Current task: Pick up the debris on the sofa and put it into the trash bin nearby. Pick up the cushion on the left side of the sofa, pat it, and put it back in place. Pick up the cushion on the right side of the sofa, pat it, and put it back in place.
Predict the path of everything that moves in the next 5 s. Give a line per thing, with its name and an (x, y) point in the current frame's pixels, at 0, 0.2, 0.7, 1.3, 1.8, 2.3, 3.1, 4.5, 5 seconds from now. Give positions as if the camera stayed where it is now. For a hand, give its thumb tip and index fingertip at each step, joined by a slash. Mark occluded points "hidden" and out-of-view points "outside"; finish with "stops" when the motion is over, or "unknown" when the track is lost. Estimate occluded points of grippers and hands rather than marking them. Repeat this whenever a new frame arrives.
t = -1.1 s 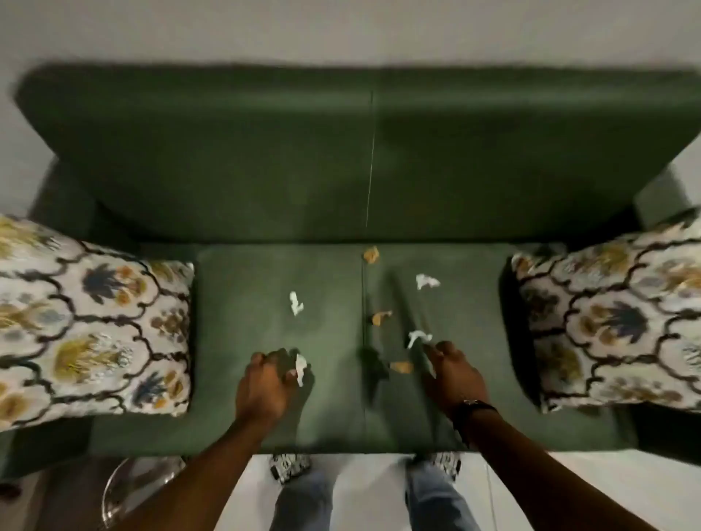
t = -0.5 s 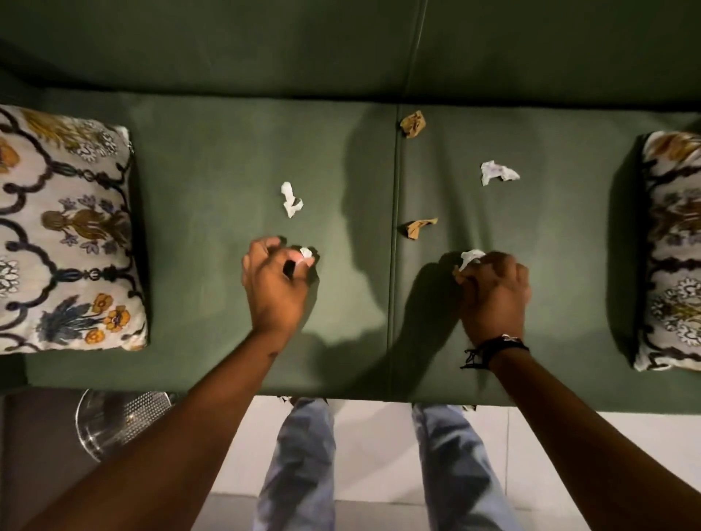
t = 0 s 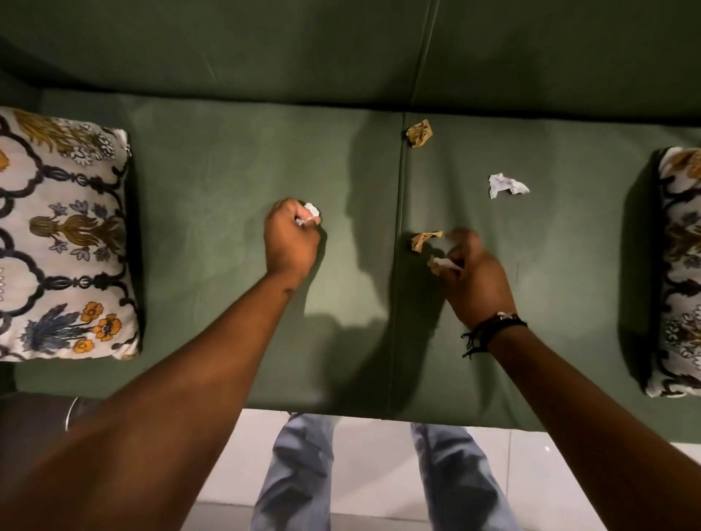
crumpled white paper scrap: (310, 211) (309, 251) (84, 441) hidden hidden hidden hidden hidden hidden
crumpled white paper scrap: (447, 264) (430, 250) (171, 426) hidden hidden hidden hidden hidden hidden
crumpled white paper scrap: (507, 186) (507, 186) (507, 186) (507, 186) (507, 186) (381, 244) hidden hidden hidden
crumpled brown paper ball: (418, 134) (418, 134) (418, 134) (418, 134) (418, 134) (352, 203) hidden hidden hidden
twisted brown paper scrap: (424, 239) (415, 251) (161, 435) hidden hidden hidden hidden hidden hidden
floral patterned cushion: (49, 232) (49, 232) (49, 232) (49, 232) (49, 232) (49, 232) (49, 232) outside (545, 168)
floral patterned cushion: (679, 274) (679, 274) (679, 274) (679, 274) (679, 274) (679, 274) (679, 274) (679, 274) outside
left hand: (307, 225)/(311, 219) (319, 260)/(316, 261) (136, 422)/(125, 433) (113, 418)/(121, 410) (441, 153)/(421, 126) (345, 209)/(346, 209) (19, 443)/(23, 440) (83, 116)/(38, 135) outside
right hand: (443, 262)/(446, 234) (435, 248)/(423, 240) (175, 421)/(172, 433) (160, 402)/(164, 402) (512, 197)/(525, 167) (400, 246)/(391, 247) (96, 420)/(115, 420) (268, 107)/(335, 96) outside

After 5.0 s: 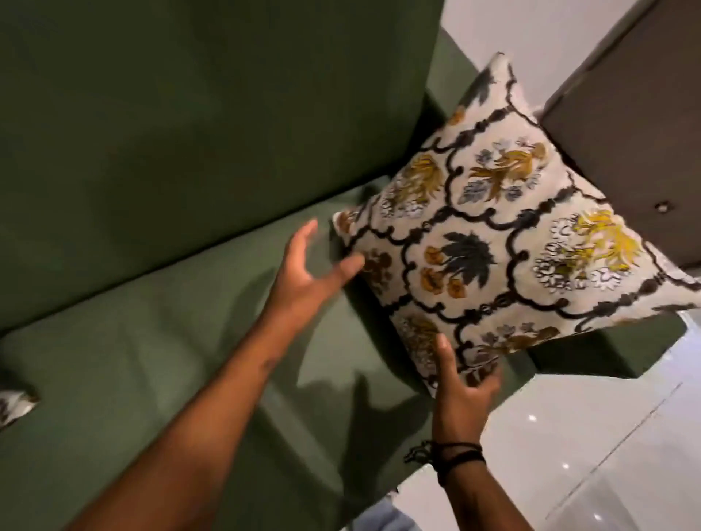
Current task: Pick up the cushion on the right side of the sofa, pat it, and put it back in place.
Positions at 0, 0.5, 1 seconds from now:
floral patterned cushion: (493, 235) (437, 215) (270, 184)
left hand: (361, 261)/(323, 220) (341, 151)/(348, 169) (166, 245)/(145, 252)
right hand: (443, 335)/(482, 337) (450, 285)/(459, 269) (326, 218)/(332, 180)

